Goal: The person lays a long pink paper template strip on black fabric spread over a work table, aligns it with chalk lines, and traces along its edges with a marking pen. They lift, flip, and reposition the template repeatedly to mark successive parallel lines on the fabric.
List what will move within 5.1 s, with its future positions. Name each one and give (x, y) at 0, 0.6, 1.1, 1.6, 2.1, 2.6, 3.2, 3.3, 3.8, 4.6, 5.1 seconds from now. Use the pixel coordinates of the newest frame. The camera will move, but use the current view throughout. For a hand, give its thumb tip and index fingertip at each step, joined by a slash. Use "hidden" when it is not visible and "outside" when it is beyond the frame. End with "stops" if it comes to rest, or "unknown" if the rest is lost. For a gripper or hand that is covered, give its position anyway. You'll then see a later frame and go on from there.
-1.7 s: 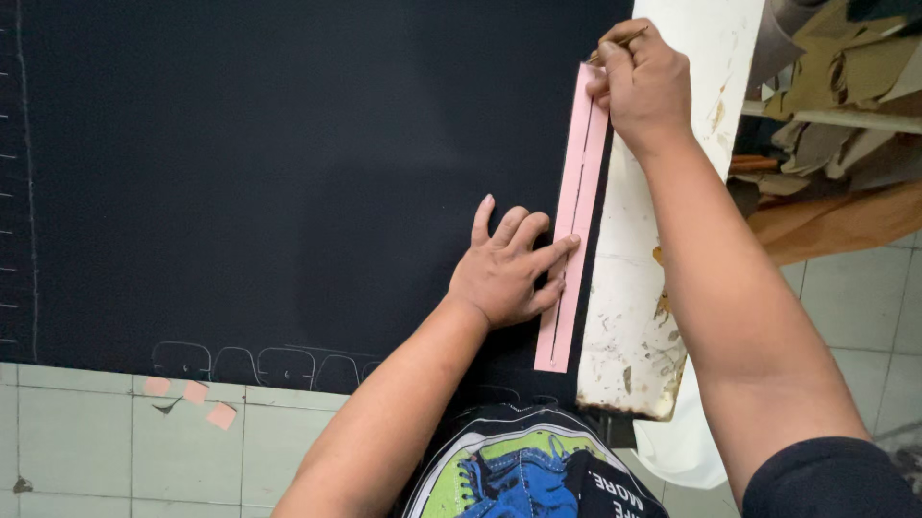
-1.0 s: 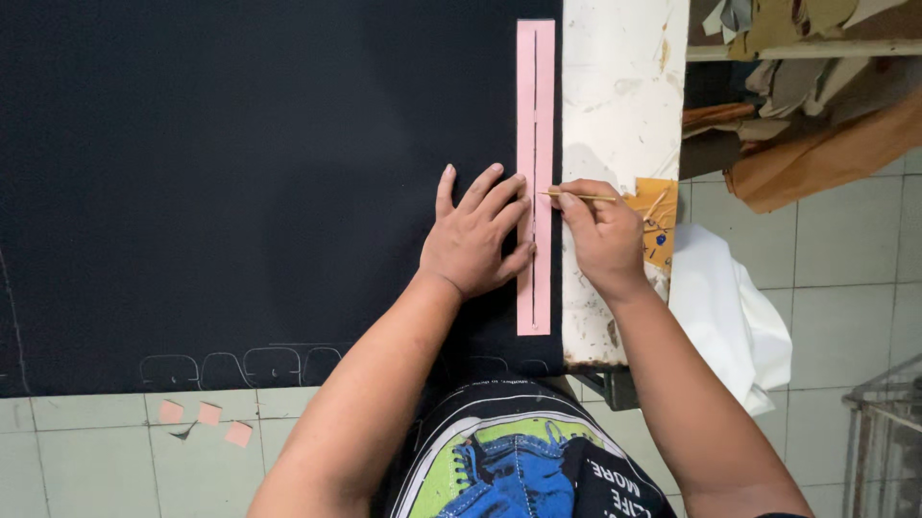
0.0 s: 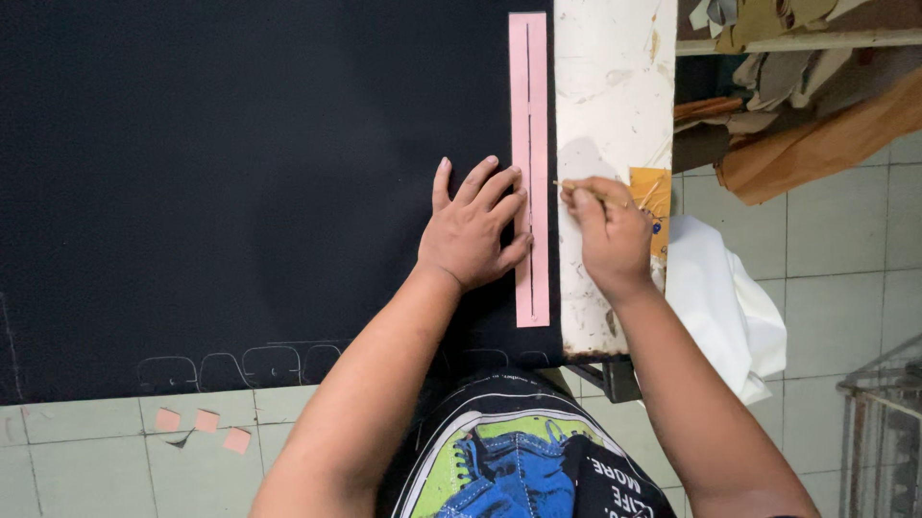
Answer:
thin gold marking pen: (588, 193) (581, 186) (576, 186) (579, 191) (577, 191) (569, 289) (570, 320) (569, 322) (545, 321) (540, 237) (557, 189)
left hand: (528, 239)/(521, 194) (524, 241)/(517, 197) (523, 240)/(516, 196) (522, 240)/(528, 198) (524, 241)/(530, 198) (535, 245)/(530, 191) (543, 255)/(533, 179) (544, 254)/(533, 179) (537, 222)/(540, 182) (517, 214)/(526, 180) (531, 231)/(517, 168)
right hand: (576, 194)/(569, 187) (570, 185)/(566, 180) (566, 186)/(562, 181) (567, 193)/(564, 183) (563, 191)/(562, 181) (560, 290)/(556, 279) (565, 327)/(560, 317) (560, 328)/(556, 316) (533, 325)/(533, 315) (527, 240)/(531, 231) (546, 190)/(542, 178)

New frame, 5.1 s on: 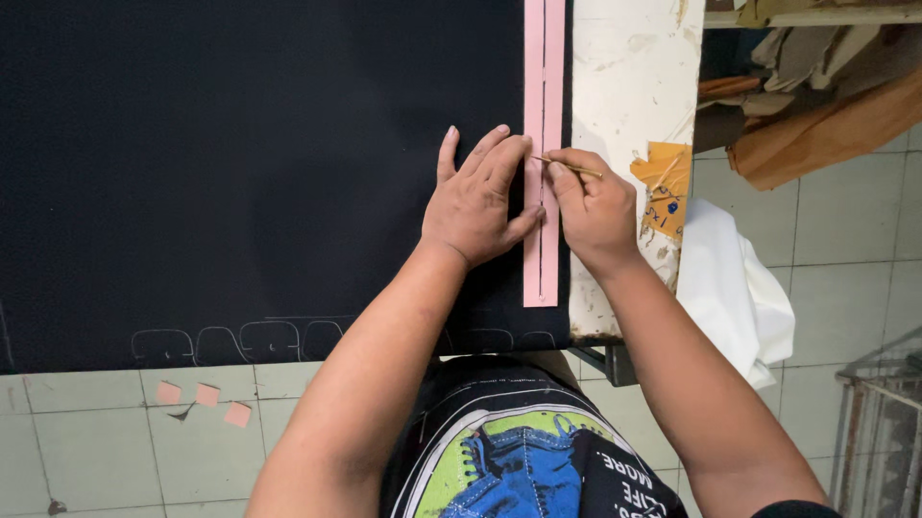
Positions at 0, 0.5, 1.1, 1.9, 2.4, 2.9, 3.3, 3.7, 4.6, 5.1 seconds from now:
long pink paper template strip: (543, 144) (543, 144) (543, 144) (543, 144) (543, 144) (543, 144) (481, 138) (368, 194) (436, 248) (499, 159)
thin gold marking pen: (568, 165) (555, 173) (588, 200) (585, 201) (563, 295) (585, 240) hidden hidden hidden (639, 182)
left hand: (539, 210)/(526, 143) (539, 208)/(532, 142) (535, 196)/(538, 154) (537, 200)/(536, 154) (537, 198)/(535, 149) (523, 202)/(508, 157) (440, 221)/(438, 204) (388, 258)/(384, 246) (381, 200)/(383, 178) (369, 191)/(339, 160)
right hand: (556, 167)/(552, 154) (544, 170)/(542, 158) (567, 193)/(562, 181) (570, 199)/(566, 194) (551, 289)/(551, 278) (570, 245)/(555, 253) (548, 241)/(528, 239) outside (577, 270)/(574, 263) (612, 181)/(620, 173)

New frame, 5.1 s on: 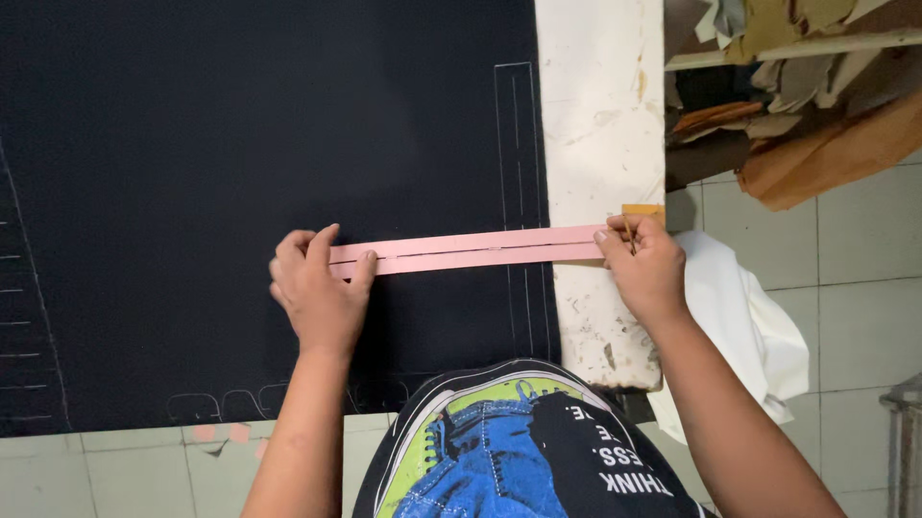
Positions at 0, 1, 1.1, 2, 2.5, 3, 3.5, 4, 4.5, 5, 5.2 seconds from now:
long pink paper template strip: (468, 250) (441, 234) (441, 235) (436, 235) (434, 235) (433, 234) (412, 278) (457, 183) (456, 178) (479, 226) (484, 224)
thin gold marking pen: (628, 233) (597, 236) (598, 237) (594, 231) (551, 234) (582, 226) (563, 309) (513, 306) (562, 298) (562, 290) (561, 288)
left hand: (368, 257)/(339, 232) (483, 240)/(483, 236) (484, 240)/(482, 235) (483, 240)/(483, 236) (483, 238)/(483, 236) (482, 236)/(482, 233) (473, 289)/(469, 273) (470, 283)/(459, 250) (458, 275)/(456, 254) (480, 316)/(468, 283) (485, 312)/(473, 280)
right hand: (601, 234)/(609, 224) (578, 240)/(590, 229) (578, 240)/(591, 229) (579, 225)/(570, 221) (537, 235)/(529, 230) (571, 224)/(567, 226) (555, 316)/(549, 307) (509, 317)/(502, 311) (567, 303)/(561, 292) (570, 295)/(561, 286) (570, 293)/(562, 285)

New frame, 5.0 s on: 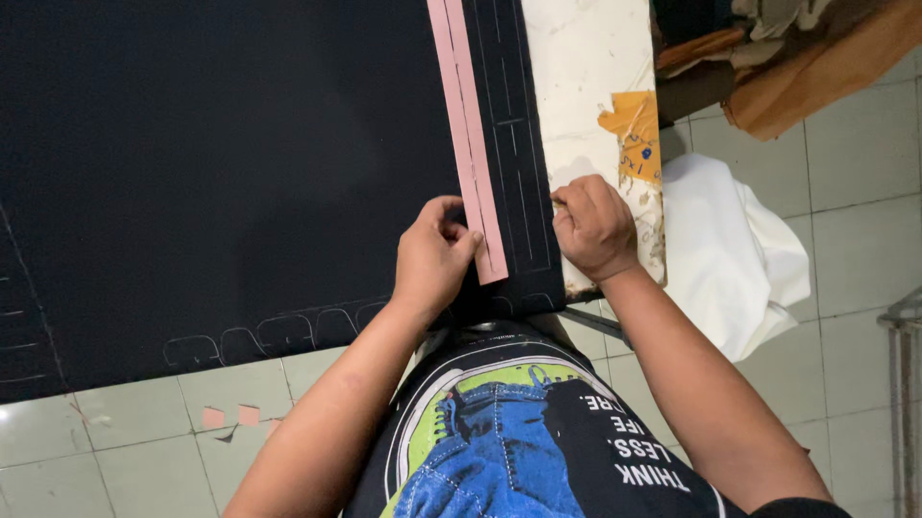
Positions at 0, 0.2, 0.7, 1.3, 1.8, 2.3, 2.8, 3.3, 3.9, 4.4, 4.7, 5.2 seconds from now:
thin gold marking pen: (559, 201) (557, 200) (557, 199) (520, 214) (519, 213) (519, 212) (520, 211) (533, 225) (536, 272) (492, 233) (481, 256) (479, 223)
left hand: (477, 234)/(462, 204) (481, 230)/(467, 201) (481, 230)/(466, 196) (474, 236)/(466, 178) (476, 243)/(475, 187) (477, 243)/(474, 189) (480, 243)/(479, 190) (484, 247)/(479, 188) (486, 252)/(489, 198) (549, 275)/(539, 239) (563, 303)/(570, 269) (556, 270)/(553, 247)
right hand: (568, 207)/(558, 196) (567, 204)/(558, 195) (563, 203)/(557, 194) (504, 241)/(504, 187) (505, 240)/(502, 186) (514, 234)/(502, 187) (515, 233)/(502, 186) (524, 231)/(516, 216) (526, 274)/(520, 269) (501, 230)/(497, 217) (479, 262)/(482, 255) (478, 222)/(480, 218)

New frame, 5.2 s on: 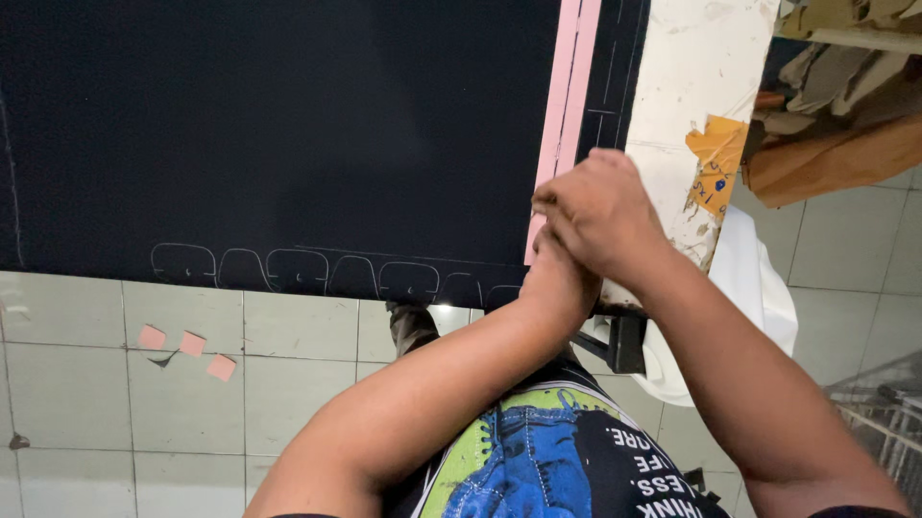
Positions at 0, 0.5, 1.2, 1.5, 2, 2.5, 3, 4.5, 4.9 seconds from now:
thin gold marking pen: (539, 210) (552, 153) (562, 64) outside outside outside outside (599, 111) (593, 111)
left hand: (578, 279)/(579, 256) (580, 225)/(556, 186) (553, 206)/(556, 139) (538, 204)/(555, 116) (536, 214)/(555, 130) (533, 215)/(556, 131) (533, 238)/(561, 114) (533, 248)/(544, 135) (531, 243)/(544, 129)
right hand: (539, 209)/(541, 206) (549, 151)/(557, 150) (563, 40)/(574, 51) outside outside outside outside (586, 111)/(585, 106) (584, 111)/(583, 103)

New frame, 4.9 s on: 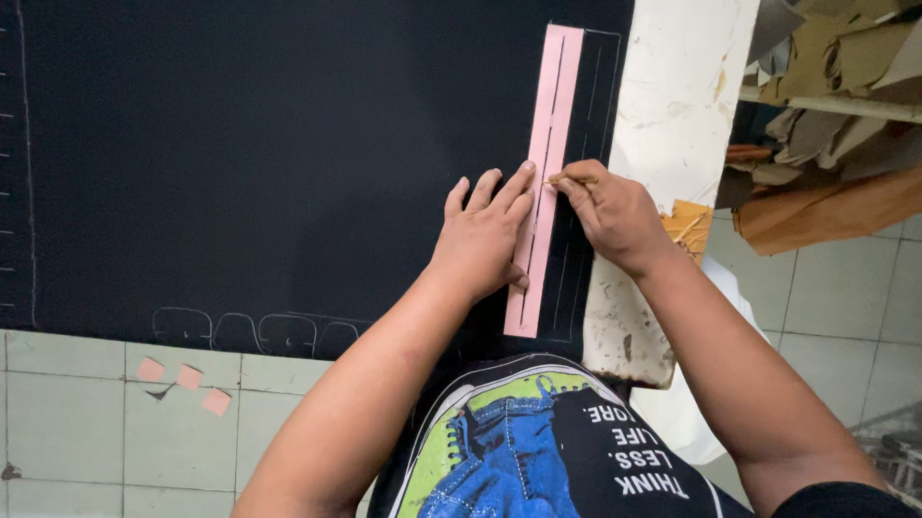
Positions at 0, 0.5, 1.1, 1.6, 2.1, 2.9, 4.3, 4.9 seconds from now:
long pink paper template strip: (543, 180) (543, 180) (543, 180) (543, 180) (543, 180) (543, 180) (467, 197) (513, 190)
thin gold marking pen: (571, 183) (575, 194) (567, 228) (549, 279) (536, 330) (567, 278) hidden hidden
left hand: (518, 290)/(530, 194) (519, 291)/(530, 190) (515, 295)/(533, 188) (513, 292)/(532, 187) (511, 290)/(530, 181) (510, 289)/(521, 196) (460, 215)/(471, 193) (491, 259)/(488, 226)
right hand: (563, 183)/(563, 176) (574, 190)/(566, 188) (559, 229)/(556, 225) (536, 280)/(541, 272) (529, 333)/(528, 323) (565, 293)/(558, 267) (547, 324)/(550, 303) (541, 290)/(541, 279)

